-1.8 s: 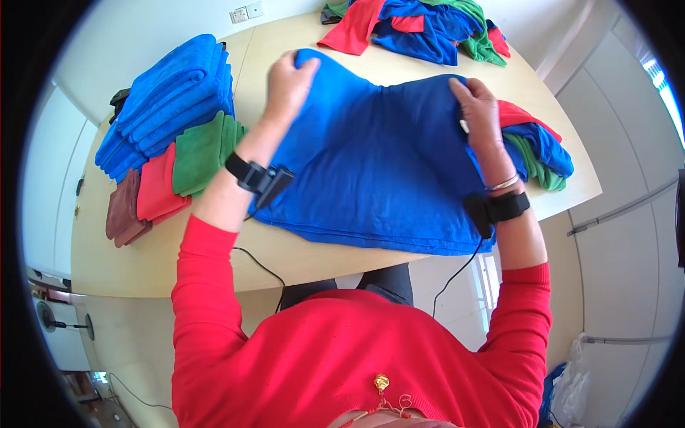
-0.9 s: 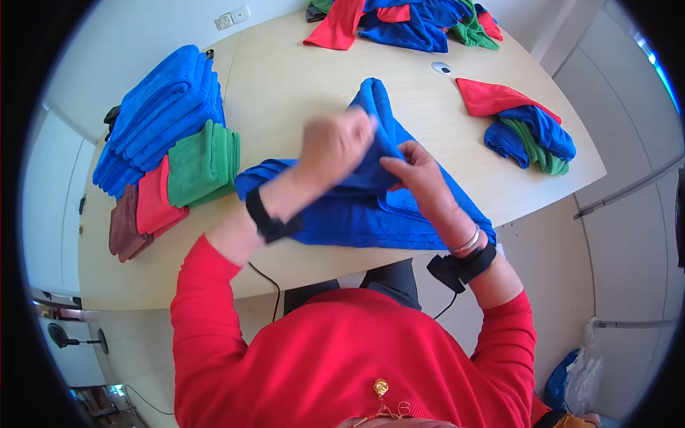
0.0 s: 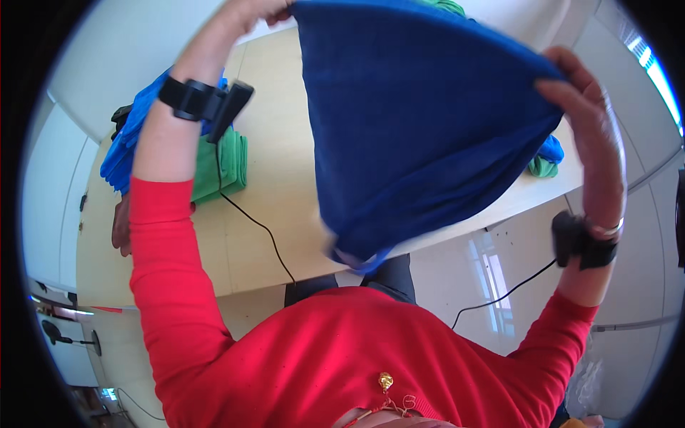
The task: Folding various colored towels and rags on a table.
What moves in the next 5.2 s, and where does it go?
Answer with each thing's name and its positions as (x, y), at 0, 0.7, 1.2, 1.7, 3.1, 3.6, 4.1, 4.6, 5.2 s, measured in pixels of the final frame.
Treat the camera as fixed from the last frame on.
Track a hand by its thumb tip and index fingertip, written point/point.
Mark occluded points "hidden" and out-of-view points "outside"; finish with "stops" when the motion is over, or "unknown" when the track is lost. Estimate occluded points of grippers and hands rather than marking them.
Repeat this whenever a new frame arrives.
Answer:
large blue towel: (412, 118) (374, 119) (363, 36) (343, 164) (349, 176) (346, 184) (350, 183) (345, 181) (344, 134)
left hand: (303, 3)/(306, 8) outside (240, 21)/(251, 15) (275, 237)/(281, 233) (326, 220)/(325, 188) (296, 265)/(308, 236) (286, 202)/(310, 193) (292, 191)/(309, 179) (291, 145)/(295, 157)
right hand: (531, 87)/(532, 66) (493, 19)/(492, 13) (473, 36)/(474, 20) (422, 230)/(415, 223) (360, 209)/(353, 179) (389, 208)/(381, 181) (432, 185)/(404, 173) (407, 183)/(380, 170) (401, 134)/(401, 138)

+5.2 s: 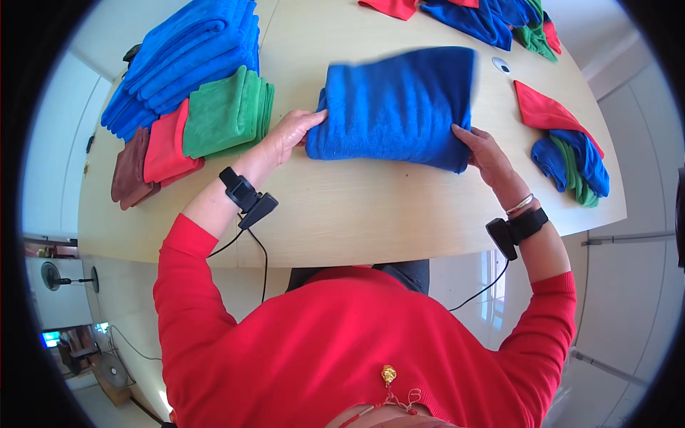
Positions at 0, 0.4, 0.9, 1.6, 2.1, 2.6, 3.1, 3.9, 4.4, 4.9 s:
large blue towel: (394, 110) (393, 124) (392, 133) (396, 137) (395, 137) (397, 142) (400, 139) (390, 142) (386, 137) (386, 144)
left hand: (330, 112)/(332, 124) (337, 118)/(334, 127) (328, 122)/(326, 133) (331, 118)/(322, 135) (326, 118)/(321, 126) (325, 174)/(317, 169) (317, 167)/(319, 159) (342, 121)/(335, 98) (336, 100)/(323, 89) (350, 149)/(334, 114)
right hand: (458, 128)/(454, 128) (451, 143)/(455, 140) (460, 133)/(461, 139) (471, 134)/(478, 139) (468, 137)/(469, 142) (467, 188)/(473, 187) (482, 178)/(481, 172) (416, 117)/(426, 93) (429, 115)/(438, 97) (398, 124)/(404, 98)

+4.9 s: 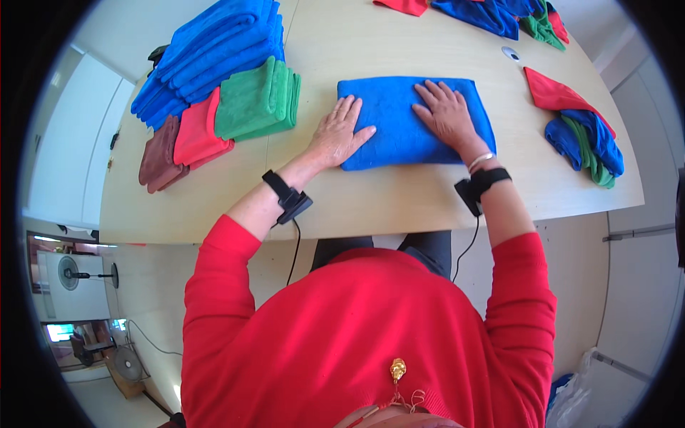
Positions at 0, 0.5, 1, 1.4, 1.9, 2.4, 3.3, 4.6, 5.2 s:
large blue towel: (407, 122) (409, 118) (411, 119) (407, 117) (409, 115) (412, 116) (416, 118) (424, 113) (435, 136)
left hand: (373, 126)/(357, 96) (358, 160)/(355, 135) (365, 163)/(368, 159) (226, 206)/(226, 206) (220, 216)/(217, 211) (371, 130)/(359, 106) (380, 104)/(366, 83) (419, 183)/(423, 149) (415, 154)/(406, 137)
right hand: (416, 103)/(420, 80) (436, 101)/(441, 81) (436, 101)/(443, 81) (438, 101)/(442, 80) (440, 101)/(445, 80) (435, 107)/(435, 83) (456, 90)/(464, 78) (479, 138)/(492, 124) (462, 146)/(463, 141)

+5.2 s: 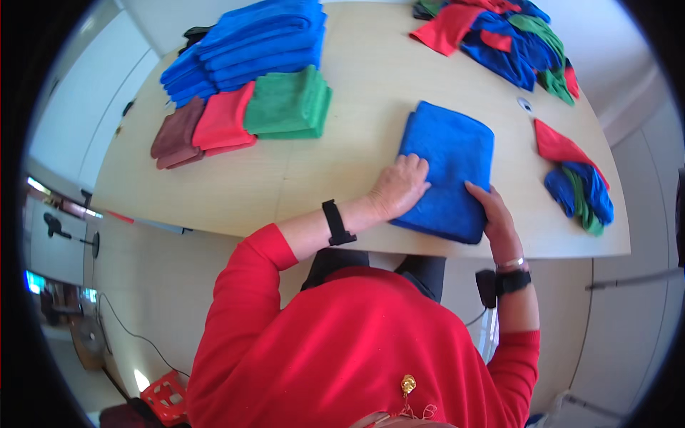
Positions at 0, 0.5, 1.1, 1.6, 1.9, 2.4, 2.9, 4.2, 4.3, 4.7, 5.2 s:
large blue towel: (447, 171) (466, 107) (417, 158) (413, 166) (414, 159) (422, 163) (416, 177) (415, 164) (417, 162) (408, 162) (413, 168)
left hand: (427, 185)/(422, 168) (382, 77)/(409, 94) (364, 143)/(354, 133) (381, 116)/(380, 101) (376, 106)/(370, 104) (409, 122)/(410, 112) (468, 163)/(464, 150) (431, 192)/(447, 166) (426, 187)/(442, 161) (375, 148)/(379, 121) (377, 151)/(372, 148)
right hand: (470, 183)/(470, 180) (484, 119)/(469, 82) (450, 189)/(463, 161) (479, 145)/(479, 150) (471, 136)/(471, 142) (482, 169)/(481, 169) (450, 198)/(455, 200) (450, 158)/(464, 142) (454, 158)/(467, 142) (439, 153)/(452, 135) (467, 185)/(464, 185)

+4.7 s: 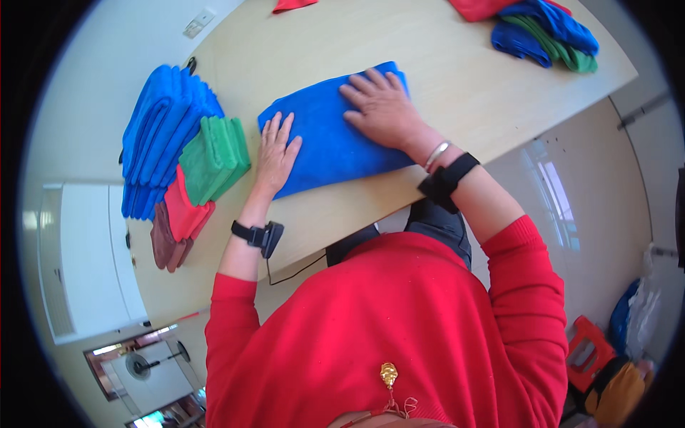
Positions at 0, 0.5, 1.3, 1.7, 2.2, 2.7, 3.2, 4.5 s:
large blue towel: (332, 131) (340, 132) (113, 123) (146, 116) (134, 123) stops
small red cloth: (478, 9) (478, 9) (478, 9) (478, 9) (478, 9) (478, 9) outside outside
left hand: (297, 140)/(284, 115) (298, 143)/(299, 139) (90, 148)/(94, 142) (126, 138)/(125, 140) (118, 152)/(123, 151) outside (440, 343)/(470, 356) (354, 154)/(357, 153)
right hand: (348, 102)/(349, 74) (399, 111)/(405, 109) (127, 61)/(141, 52) (153, 79)/(168, 74) (225, 76)/(233, 77) (520, 30)/(517, 25) (485, 4)/outside outside

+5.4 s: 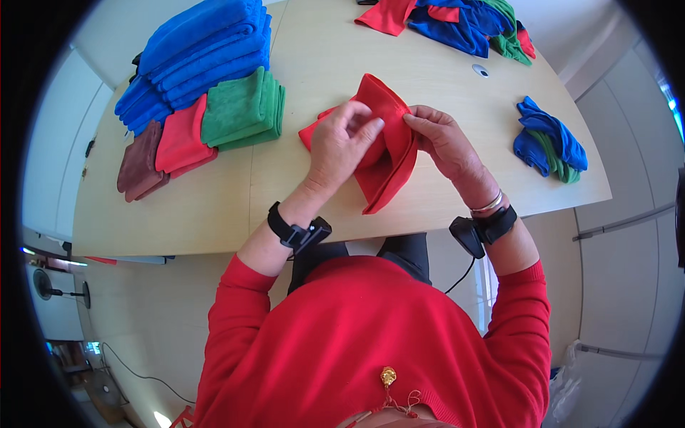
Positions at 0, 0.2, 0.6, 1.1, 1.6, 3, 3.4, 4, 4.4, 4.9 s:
small red cloth: (377, 144) (373, 140) (380, 100) (414, 88) (440, 38) (383, 157) (372, 155) (375, 177) (372, 174) (372, 169)
left hand: (383, 120)/(366, 111) (359, 86)/(351, 80) (364, 5)/(367, 3) outside (356, 5)/(363, 5) (335, 222)/(341, 208) (308, 211)/(310, 201) (291, 186)/(291, 181) (307, 156)/(307, 153) (308, 151)/(300, 145)
right hand: (407, 115)/(396, 114) (409, 114)/(397, 113) (426, 120)/(424, 109) (515, 50)/(509, 46) (526, 92)/(526, 85) (437, 201)/(432, 182) (434, 201)/(425, 180) (460, 167)/(453, 166) (447, 162)/(446, 167) (449, 168)/(451, 171)

